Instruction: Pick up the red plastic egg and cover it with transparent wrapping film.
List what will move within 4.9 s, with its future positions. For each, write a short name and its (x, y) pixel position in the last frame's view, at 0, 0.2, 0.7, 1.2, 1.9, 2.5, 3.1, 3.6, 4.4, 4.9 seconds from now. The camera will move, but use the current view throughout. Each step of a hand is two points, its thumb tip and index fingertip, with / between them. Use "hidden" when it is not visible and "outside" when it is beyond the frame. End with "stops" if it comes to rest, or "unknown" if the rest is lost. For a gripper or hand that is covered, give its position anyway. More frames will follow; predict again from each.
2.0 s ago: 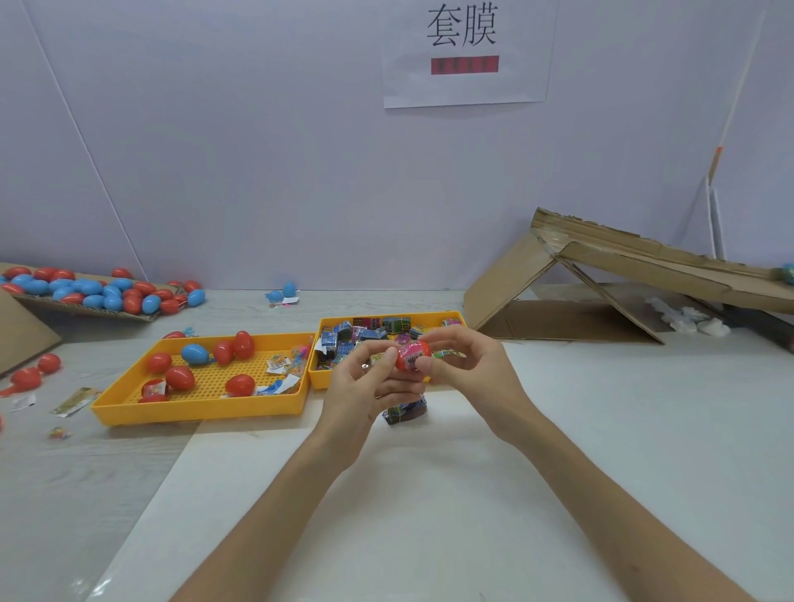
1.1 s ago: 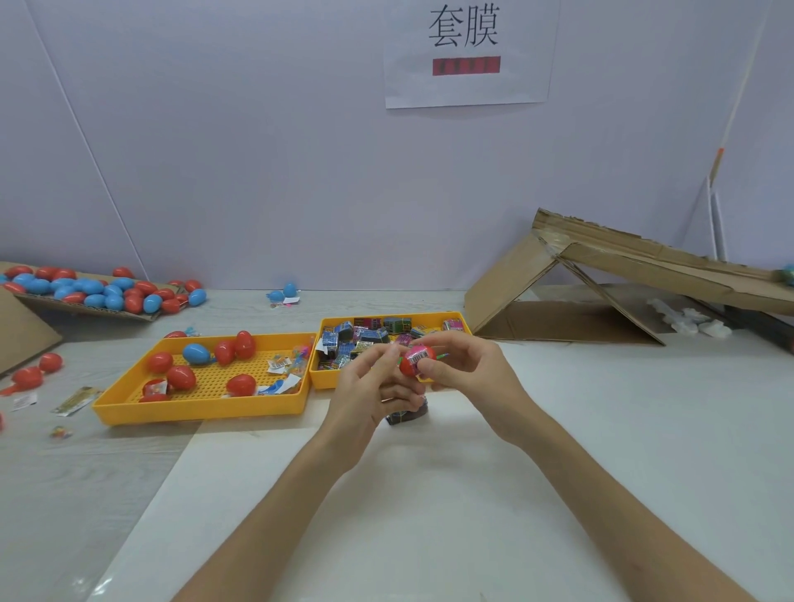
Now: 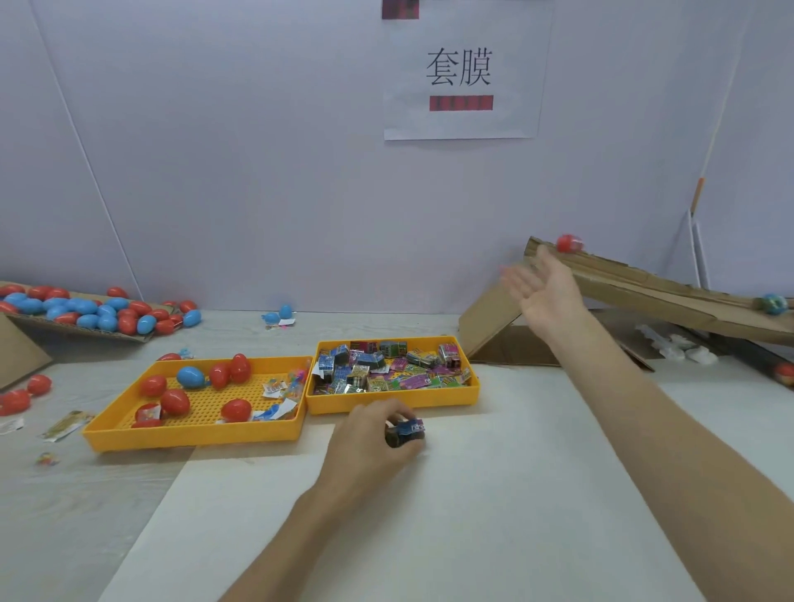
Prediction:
red egg with pink wrapper: (568, 245) (650, 288) hidden hidden hidden hidden hidden hidden hidden hidden
red plastic egg: (236, 411) (236, 411) (236, 411) (236, 411) (236, 411) (248, 394) (259, 378) (389, 408) (384, 400) (382, 400)
blue printed wrapping film: hidden hidden hidden hidden hidden hidden (438, 385) (457, 357) (457, 421) (452, 374)
green-yellow wrapping film: hidden hidden hidden hidden hidden (427, 395) (435, 424) (435, 424) (437, 428) hidden
left hand: (422, 436)/(419, 418) (413, 437)/(420, 414) (420, 439)/(411, 404) (414, 442)/(411, 410) (417, 446)/(415, 418) (300, 376)/(302, 361) (264, 378)/(265, 363) (407, 393)/(413, 400) (409, 396)/(404, 387) (407, 395)/(403, 389)
right hand: (532, 251)/(526, 258) (482, 336)/(473, 328) (418, 426)/(403, 416) (426, 414)/(421, 415) (468, 363)/(466, 365) (437, 388)/(442, 390) (435, 393)/(448, 390) (465, 361)/(467, 360) (438, 431)/(437, 426) (446, 395)/(443, 351)

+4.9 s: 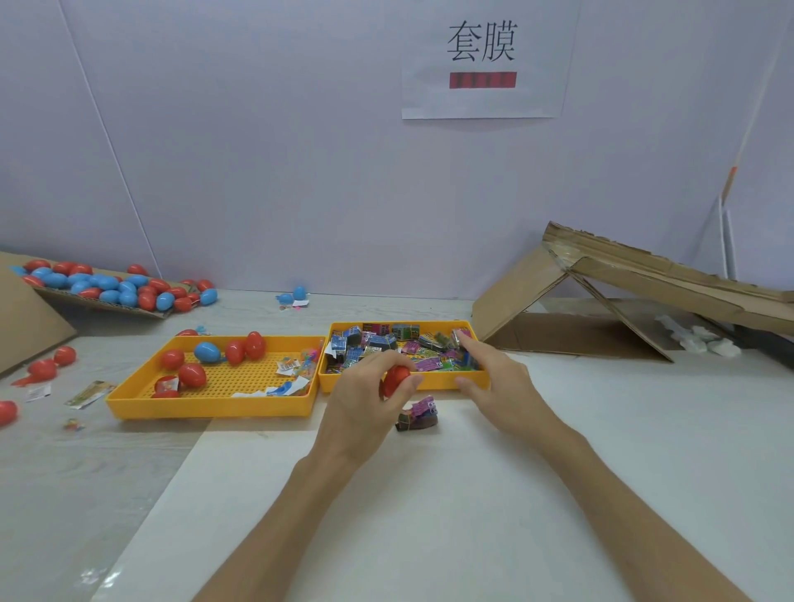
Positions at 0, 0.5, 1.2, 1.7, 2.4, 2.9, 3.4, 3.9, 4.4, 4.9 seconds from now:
blue printed wrapping film: (465, 357) hidden hidden hidden (491, 355) (460, 354) (442, 374) (437, 386) (443, 394) (449, 392)
left hand: (419, 376)/(415, 369) (394, 369)/(400, 351) (406, 364)/(397, 360) (407, 372)/(399, 361) (406, 380)/(399, 351) (411, 370)/(415, 347) (410, 369)/(432, 371) (429, 380)/(427, 379) (436, 384)/(437, 388) (441, 387)/(440, 394)
right hand: (458, 378)/(456, 334) (453, 374)/(442, 361) (460, 385)/(450, 355) (469, 383)/(457, 364) (482, 360)/(475, 350) (460, 363)/(460, 341) (443, 374)/(434, 376) (435, 381)/(424, 379) (438, 389)/(429, 392) (453, 379)/(451, 384)

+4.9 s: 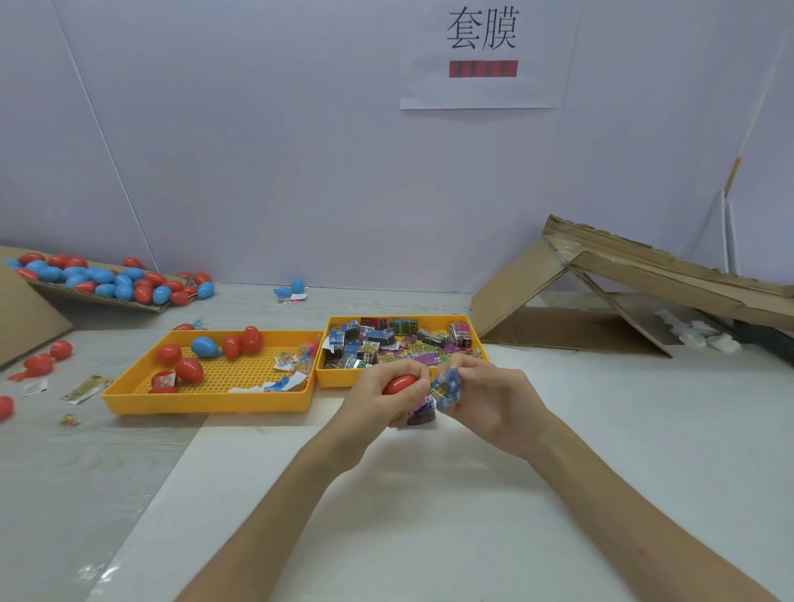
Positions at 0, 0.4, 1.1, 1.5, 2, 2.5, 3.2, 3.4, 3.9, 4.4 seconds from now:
red plastic egg: (399, 385) (393, 376) (410, 365) stops
blue printed wrapping film: (447, 389) (451, 385) (434, 358) (432, 363) (432, 366) (419, 362) stops
left hand: (438, 384)/(437, 391) (425, 375)/(431, 376) (420, 371)/(413, 348) (422, 367)/(418, 354) (423, 372)/(424, 364) (413, 364)/(413, 361) (414, 364)/(416, 359) (412, 365)/(418, 349) (413, 364)/(413, 352) (412, 369)/(413, 355)
right hand: (450, 376)/(448, 380) (458, 381)/(455, 381) (458, 372)/(440, 361) (443, 365)/(435, 358) (440, 365)/(446, 355) (427, 369)/(426, 355) (430, 372)/(428, 368) stops

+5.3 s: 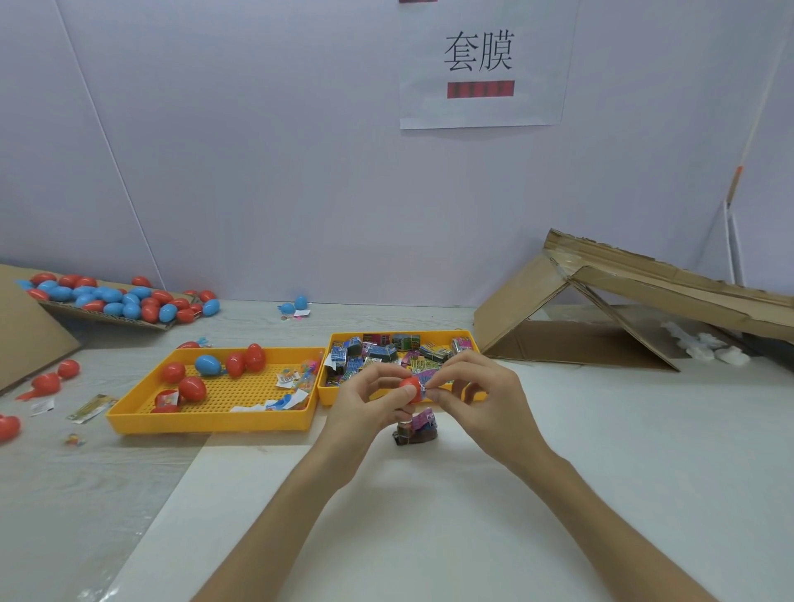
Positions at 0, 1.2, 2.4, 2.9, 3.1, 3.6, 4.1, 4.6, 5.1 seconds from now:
left hand: (412, 388)/(413, 377) (412, 391)/(411, 384) (412, 395)/(414, 389) (411, 390)/(413, 381) (412, 390)/(415, 379) (417, 380)/(424, 373) (406, 377)/(418, 364) (402, 372)/(419, 364) (407, 377)/(427, 367)
right hand: (428, 391)/(429, 387) (425, 394)/(428, 393) (421, 400)/(421, 381) (419, 402)/(422, 369) (416, 402)/(420, 364) (420, 407)/(414, 360) (422, 385)/(422, 372) (424, 383)/(420, 373) (416, 395)/(421, 378)

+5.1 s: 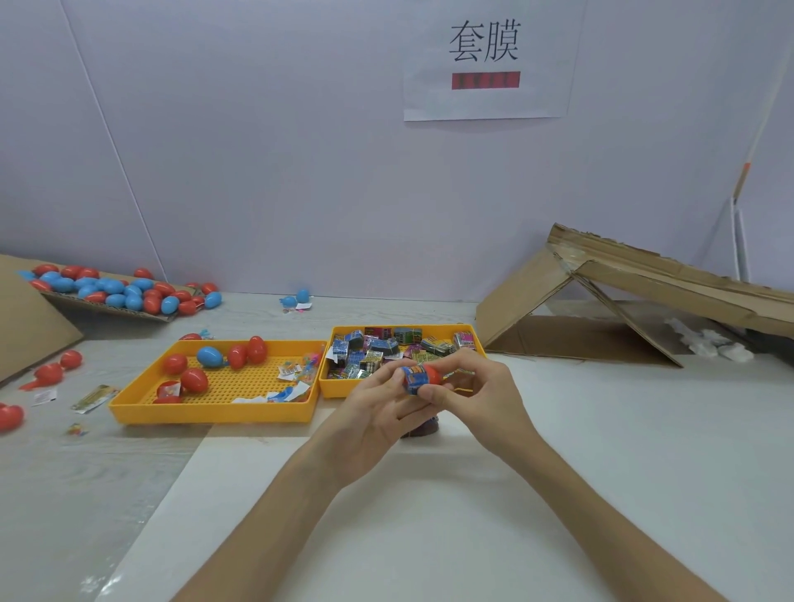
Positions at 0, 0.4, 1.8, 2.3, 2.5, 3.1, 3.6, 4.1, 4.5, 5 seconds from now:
red plastic egg: (421, 377) (421, 379) (425, 391) (426, 381) (425, 382) (429, 393) (429, 399) (424, 392) (428, 391) (421, 378)
blue printed wrapping film: (416, 377) (417, 380) (427, 391) (428, 379) (425, 381) (431, 389) (430, 396) (425, 390) (431, 391) (420, 378)
left hand: (409, 370)/(429, 360) (414, 370)/(423, 360) (426, 385)/(431, 359) (428, 387)/(425, 353) (435, 396)/(424, 358) (437, 413)/(430, 366) (438, 419)/(429, 369) (431, 405)/(427, 365) (433, 398)/(436, 365) (421, 386)/(431, 356)
right hand: (418, 388)/(423, 371) (427, 378)/(428, 370) (438, 379)/(433, 379) (437, 368)/(427, 362) (433, 368)/(424, 363) (438, 370)/(432, 374) (434, 384)/(438, 387) (433, 379)/(424, 372) (438, 377)/(431, 376) (434, 376)/(423, 359)

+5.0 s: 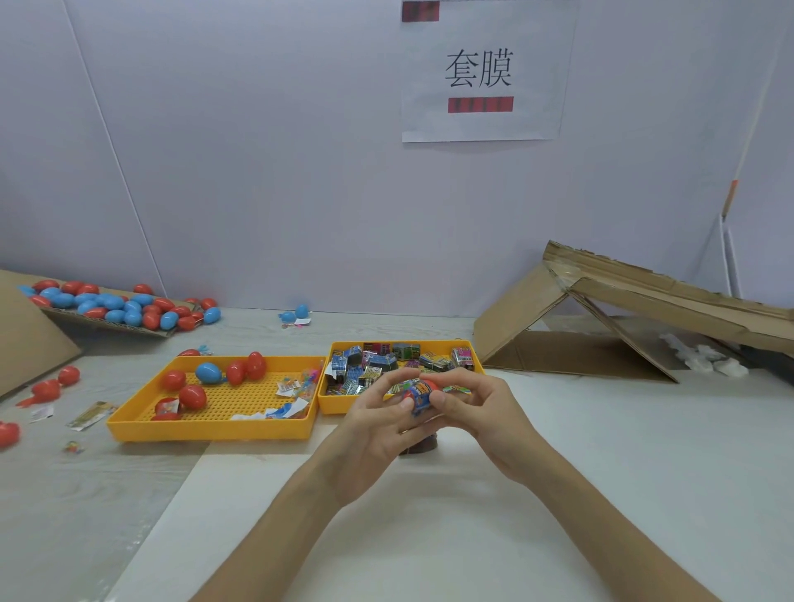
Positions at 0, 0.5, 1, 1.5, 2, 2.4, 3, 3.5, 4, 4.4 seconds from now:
left hand: (420, 402)/(429, 372) (422, 388)/(429, 375) (418, 392)/(427, 372) (422, 387)/(435, 387) (417, 385)/(431, 369) (406, 379)/(428, 371) (411, 380)/(441, 380) (397, 377)/(450, 384) (418, 386)/(426, 371) (414, 390)/(415, 372)
right hand: (432, 393)/(421, 375) (438, 380)/(423, 379) (432, 392)/(429, 386) (445, 371)/(437, 389) (434, 388)/(426, 374) (433, 381)/(426, 366) (434, 388)/(430, 380) (429, 394)/(427, 383) (442, 375)/(429, 376) (430, 392)/(432, 386)

